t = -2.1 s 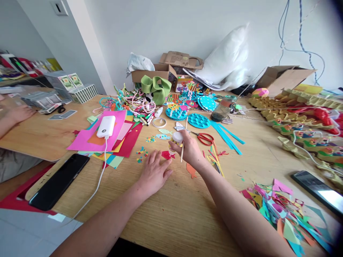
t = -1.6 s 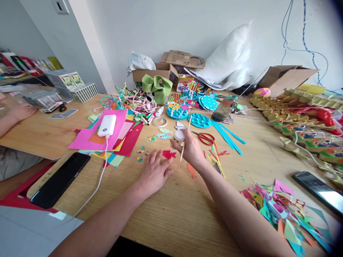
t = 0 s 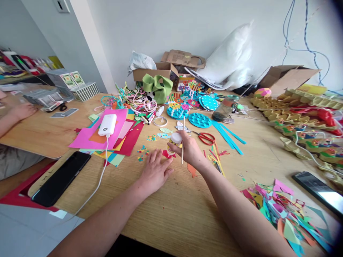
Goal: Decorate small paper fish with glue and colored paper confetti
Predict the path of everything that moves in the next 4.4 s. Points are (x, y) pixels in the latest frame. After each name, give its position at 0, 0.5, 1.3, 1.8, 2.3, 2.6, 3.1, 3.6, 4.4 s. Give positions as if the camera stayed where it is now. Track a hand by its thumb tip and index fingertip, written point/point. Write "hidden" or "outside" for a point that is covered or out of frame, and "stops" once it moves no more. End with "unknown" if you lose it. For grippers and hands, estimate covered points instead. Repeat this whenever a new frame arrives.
glue bottle with yellow label: (176, 140) (220, 120) (213, 140) (213, 147) (214, 146) stops
thin wooden stick: (183, 141) (240, 127) (230, 137) (227, 141) (227, 139) (235, 126) (209, 132) (193, 148) (183, 157)
right hand: (168, 144)/(174, 138) (217, 118)/(220, 120) (215, 144)/(224, 139) (219, 150)/(220, 145) (216, 148)/(219, 143) (217, 126)/(219, 126) (197, 126)/(189, 128) (184, 141)/(178, 146) (181, 154)/(175, 157)

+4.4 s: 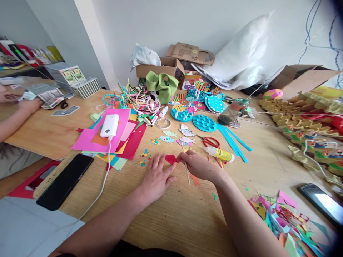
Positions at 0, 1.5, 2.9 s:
thin wooden stick: (186, 163) (186, 163) (219, 175)
right hand: (184, 161)/(178, 163) (183, 159)/(178, 162) (210, 164)/(205, 158)

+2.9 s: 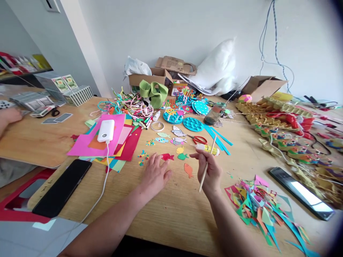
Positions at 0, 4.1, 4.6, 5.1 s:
thin wooden stick: (207, 163) (177, 176) (169, 177) (188, 158)
right hand: (200, 155)/(196, 151) (172, 175)/(165, 173) (163, 174)/(160, 177) (181, 156)/(178, 156)

